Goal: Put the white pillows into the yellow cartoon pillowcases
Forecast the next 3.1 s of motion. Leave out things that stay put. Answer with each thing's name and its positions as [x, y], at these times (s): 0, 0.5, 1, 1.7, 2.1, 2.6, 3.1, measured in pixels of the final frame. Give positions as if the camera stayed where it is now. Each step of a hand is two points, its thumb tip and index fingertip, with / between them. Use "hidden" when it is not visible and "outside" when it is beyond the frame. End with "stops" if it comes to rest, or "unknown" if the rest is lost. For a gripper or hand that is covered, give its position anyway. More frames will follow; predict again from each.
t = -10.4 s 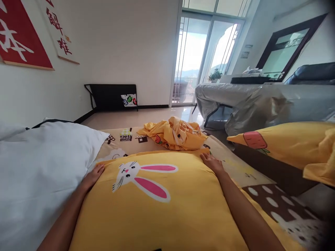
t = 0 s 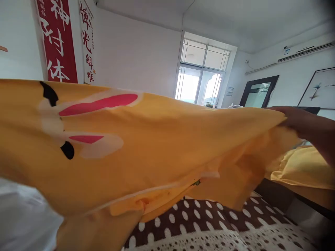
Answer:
yellow cartoon pillowcase: [152, 153] [158, 184] [169, 176] [168, 184] [170, 186] [171, 181] [175, 186]
right hand: [262, 117]/[252, 122] [239, 137]/[239, 137] [213, 145]/[213, 144] [157, 206]/[159, 206] [156, 168]/[159, 173] [170, 158]/[168, 154] [190, 175]/[186, 173]

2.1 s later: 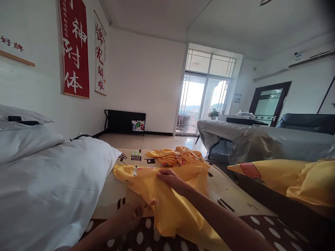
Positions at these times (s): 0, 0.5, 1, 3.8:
yellow cartoon pillowcase: [170, 195] [172, 190] [177, 196] [157, 148]
left hand: [137, 217]/[140, 217] [147, 196]/[149, 199] [160, 204]/[161, 202] unknown
right hand: [156, 175]/[160, 180] [171, 165]/[170, 161] [193, 185]/[189, 183] [257, 141]/[247, 140]

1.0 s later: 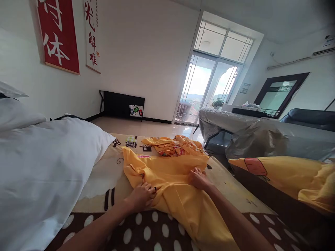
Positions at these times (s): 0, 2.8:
yellow cartoon pillowcase: [173, 190] [154, 136]
right hand: [191, 179]/[187, 175] [282, 136]/[267, 134]

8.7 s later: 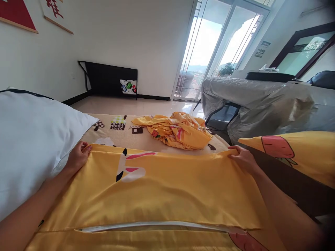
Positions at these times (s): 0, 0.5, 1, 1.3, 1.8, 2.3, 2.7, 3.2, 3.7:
yellow cartoon pillowcase: [157, 213] [160, 213] [159, 216] [160, 216] [159, 213] [159, 213] [163, 215] [163, 216] [164, 225]
left hand: [92, 147]/[89, 149] [136, 167]/[140, 160] [104, 167]/[110, 158] [113, 158]/[114, 160] [120, 158]/[119, 160] [118, 159]/[124, 156] [132, 156]/[132, 157] [165, 187]/[168, 172] [130, 180]/[139, 168]
right hand: [228, 155]/[228, 150] [185, 166]/[180, 157] [213, 171]/[210, 162] [212, 165]/[208, 163] [205, 162]/[203, 165] [200, 164]/[198, 165] [192, 165]/[190, 167] [169, 185]/[164, 172] [200, 179]/[192, 169]

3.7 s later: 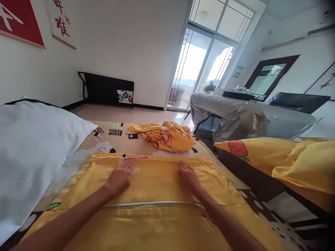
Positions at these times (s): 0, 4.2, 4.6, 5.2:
yellow cartoon pillowcase: [154, 209] [153, 215] [161, 214] [157, 194]
right hand: [183, 173]/[178, 167] [270, 243]/[266, 226] [154, 184]/[152, 172] [199, 167]/[200, 161]

